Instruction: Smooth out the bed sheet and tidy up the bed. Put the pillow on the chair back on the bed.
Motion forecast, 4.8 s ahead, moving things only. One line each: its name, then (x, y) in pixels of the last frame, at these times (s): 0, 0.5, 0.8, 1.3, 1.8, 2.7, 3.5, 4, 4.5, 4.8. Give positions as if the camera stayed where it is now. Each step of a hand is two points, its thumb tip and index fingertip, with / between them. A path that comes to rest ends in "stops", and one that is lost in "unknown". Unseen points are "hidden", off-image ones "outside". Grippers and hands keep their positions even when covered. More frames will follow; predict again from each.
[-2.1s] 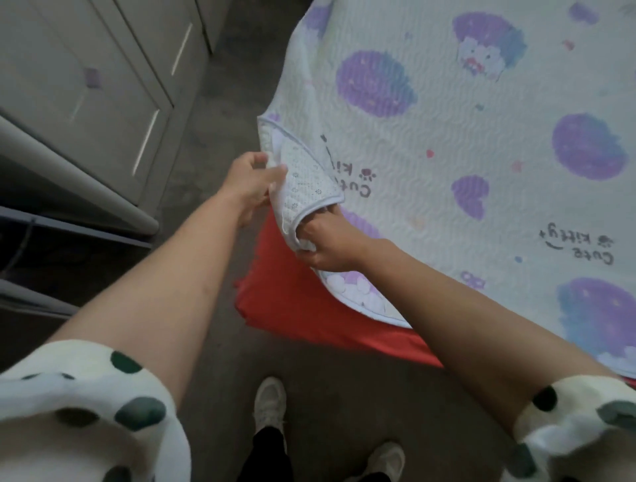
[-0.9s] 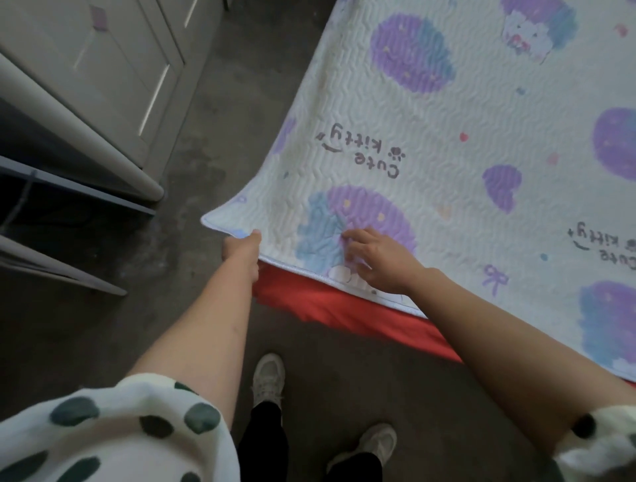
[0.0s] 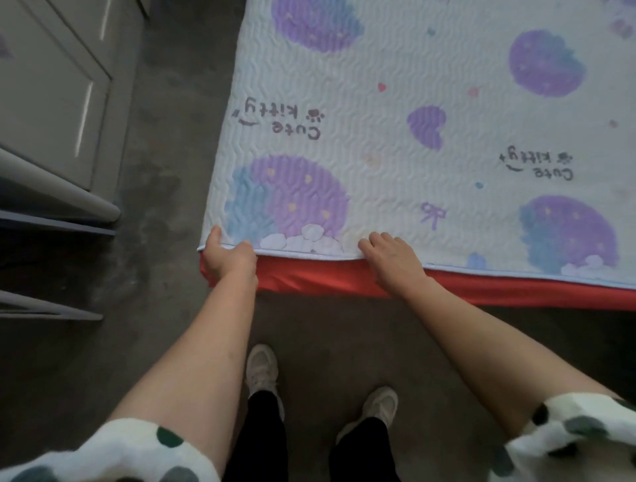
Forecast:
white bed sheet with purple strawberry print: (437, 119) (444, 128) (456, 127) (452, 136) (456, 133) (504, 121) outside stops
left hand: (247, 242)/(217, 226) (256, 253)/(212, 242) (338, 254)/(311, 238) (404, 269)/(389, 252) (452, 264)/(440, 250) (601, 278)/(589, 286) unknown
right hand: (384, 269)/(372, 259) (399, 282)/(388, 269) (463, 287)/(454, 274) (532, 279)/(521, 272) (548, 279)/(546, 271) outside/(630, 297) unknown

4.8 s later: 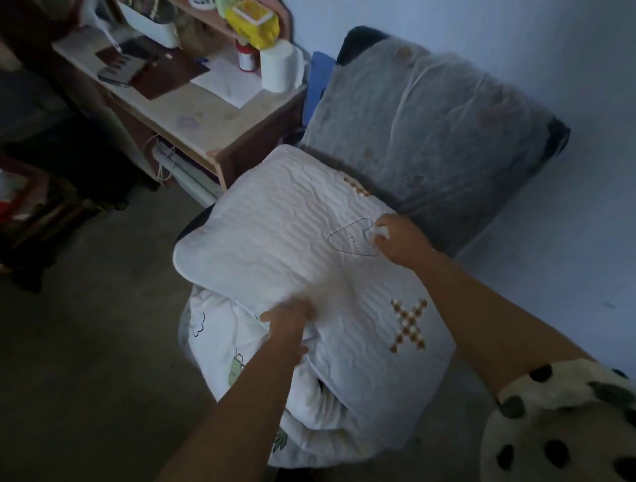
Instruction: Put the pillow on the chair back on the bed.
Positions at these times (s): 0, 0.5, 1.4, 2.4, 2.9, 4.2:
pale quilted pillow with letter patches: (328, 278) (333, 281) (152, 461) hidden hidden hidden
left hand: (307, 297)/(281, 309) (295, 286)/(295, 310) outside unknown
right hand: (374, 235)/(377, 228) (363, 224)/(384, 212) (157, 259)/(183, 232) unknown

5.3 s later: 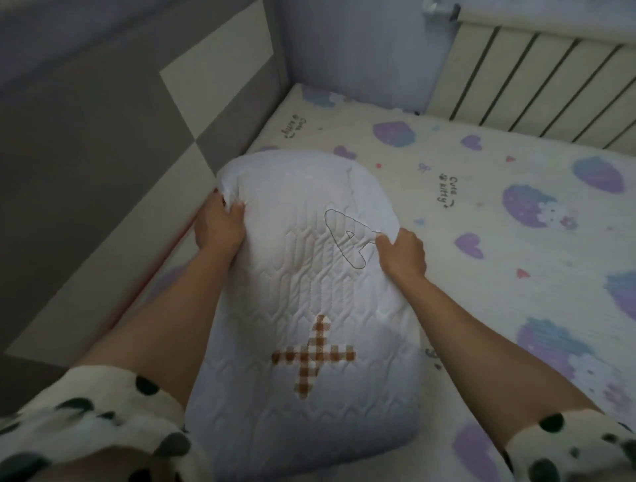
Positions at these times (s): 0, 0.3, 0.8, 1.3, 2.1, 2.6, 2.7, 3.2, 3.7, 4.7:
pale quilted pillow with letter patches: (313, 313) (301, 270) (304, 269) (308, 271) (308, 271) (308, 271) (307, 274) (311, 271) (310, 281) (300, 263)
left hand: (238, 200)/(224, 207) (252, 194)/(244, 199) (299, 236)/(292, 215) (306, 212)/(300, 191) (300, 272)/(296, 253) (280, 287)/(272, 272) (265, 279)/(247, 266) (265, 244)/(258, 245) (272, 263)/(253, 252) (262, 222)/(255, 208)
right hand: (382, 232)/(393, 235) (364, 224)/(376, 231) (325, 239)/(336, 220) (330, 222)/(338, 204) (322, 266)/(329, 249) (335, 284)/(343, 270) (352, 277)/(367, 268) (357, 258)/(372, 248) (366, 262)/(382, 256) (345, 234)/(359, 221)

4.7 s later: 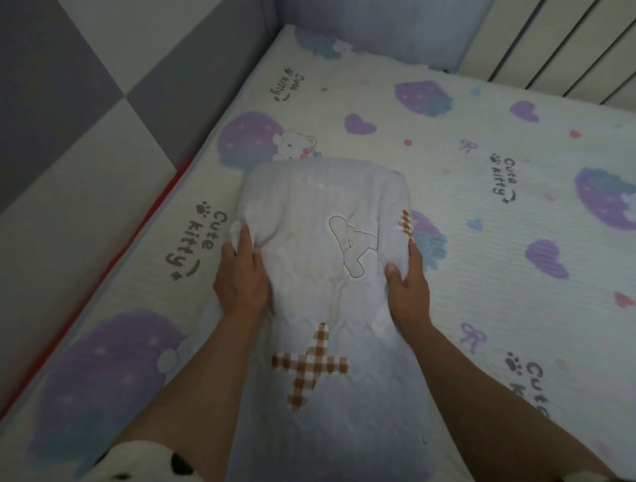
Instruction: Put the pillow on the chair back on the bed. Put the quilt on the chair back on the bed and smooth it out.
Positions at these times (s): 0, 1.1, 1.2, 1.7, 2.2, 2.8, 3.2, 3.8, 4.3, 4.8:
pale quilted pillow with letter patches: (318, 313) (248, 193) (249, 200) (244, 199) (244, 199) (244, 199) (244, 199) (244, 199) (244, 199) hidden
left hand: (250, 247)/(236, 221) (237, 156)/(225, 127) (242, 182)/(234, 158) (236, 191)/(231, 169) (222, 235)/(221, 229) (207, 263)/(192, 227) (229, 270)/(233, 256) (443, 200)/(400, 212) unknown
right hand: (390, 263)/(411, 239) (284, 156)/(299, 131) (265, 184)/(277, 162) (251, 202)/(264, 177) (251, 236)/(260, 226) (258, 275)/(261, 235) (270, 293)/(268, 281) (544, 286)/(578, 323) unknown

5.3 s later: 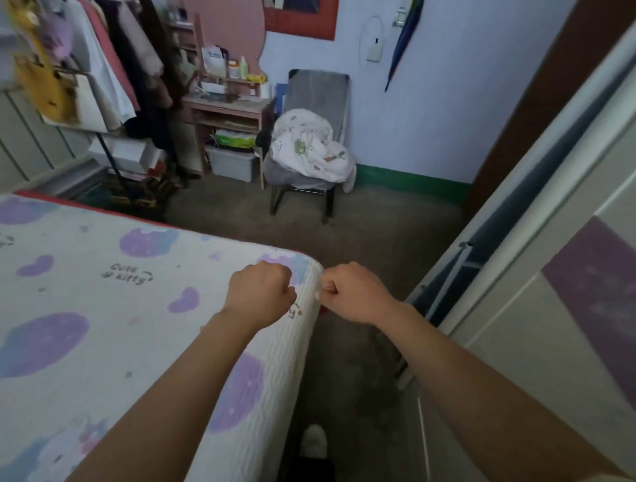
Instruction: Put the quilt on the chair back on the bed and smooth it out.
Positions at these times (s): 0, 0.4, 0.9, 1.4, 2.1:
left hand: (289, 280)/(278, 288) (304, 187)/(297, 192) (321, 142)/(314, 149) (337, 103)/(334, 107) (309, 101)/(309, 104)
right hand: (320, 290)/(339, 297) (330, 188)/(344, 188) (346, 139)/(357, 140) (350, 104)/(356, 107) (327, 97)/(330, 103)

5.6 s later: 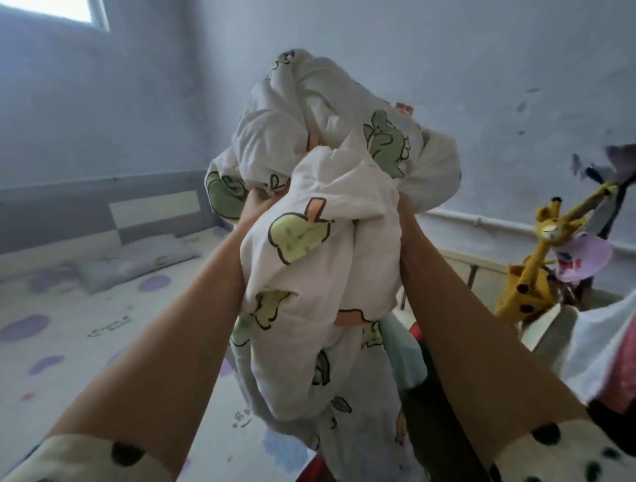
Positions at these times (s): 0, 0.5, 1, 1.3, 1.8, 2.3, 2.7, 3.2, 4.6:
white quilt with green dinosaur print: hidden hidden (243, 197) (248, 252) (250, 293) (249, 303) (251, 299) (255, 288) (257, 278)

